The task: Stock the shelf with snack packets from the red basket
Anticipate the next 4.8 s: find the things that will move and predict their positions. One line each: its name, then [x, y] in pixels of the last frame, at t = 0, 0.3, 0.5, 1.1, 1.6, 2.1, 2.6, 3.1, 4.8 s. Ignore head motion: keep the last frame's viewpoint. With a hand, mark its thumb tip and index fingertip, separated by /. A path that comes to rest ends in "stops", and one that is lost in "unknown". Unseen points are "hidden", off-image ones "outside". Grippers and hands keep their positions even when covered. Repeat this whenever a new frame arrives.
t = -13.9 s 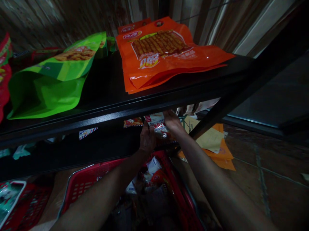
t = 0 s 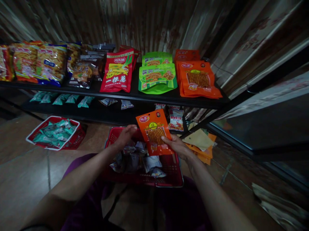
orange spicy strip snack packet: [155, 133] [152, 134] [147, 141] [148, 137] [147, 136] [146, 131] [150, 130] [147, 125] [139, 121]
left hand: [137, 128]/[137, 127] [139, 126]/[138, 129] [138, 127]/[136, 132] [139, 128]/[136, 132] [139, 129]/[138, 133] [137, 128]/[136, 130] [141, 133]/[141, 134] [139, 132]/[140, 132] [137, 128]/[135, 122]
right hand: [160, 138]/[157, 136] [157, 136]/[154, 138] [153, 132]/[151, 134] [154, 124]/[154, 125] [155, 123]/[154, 124] [154, 126]/[155, 126] [159, 125]/[161, 124] [153, 130]/[154, 126] [147, 133]/[146, 128]

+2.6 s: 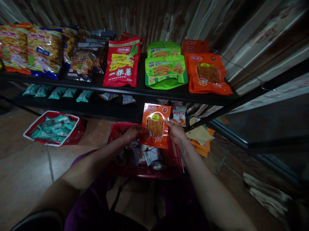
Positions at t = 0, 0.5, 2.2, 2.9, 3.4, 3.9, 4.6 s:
orange spicy strip snack packet: [155, 126] [152, 121] [144, 117] [146, 125] [150, 128] stops
left hand: [147, 130]/[146, 130] [144, 128]/[145, 128] [142, 124]/[139, 118] [141, 124]/[145, 123] [144, 122]/[145, 120] [138, 118]/[143, 120] [142, 124]/[142, 123]
right hand: [164, 121]/[166, 120] [159, 126]/[159, 122] [153, 129]/[151, 125] [161, 120]/[161, 117] [161, 121]/[163, 119] [158, 122]/[160, 121] [159, 125]/[161, 120]

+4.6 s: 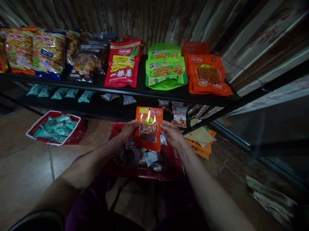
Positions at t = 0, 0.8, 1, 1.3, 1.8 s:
orange spicy strip snack packet: [149, 128] [149, 124] [147, 121] [144, 119] [146, 117]
right hand: [159, 125]/[161, 121] [159, 125]/[161, 120] [156, 128]/[158, 120] [155, 129]/[157, 120] [146, 131]/[148, 123]

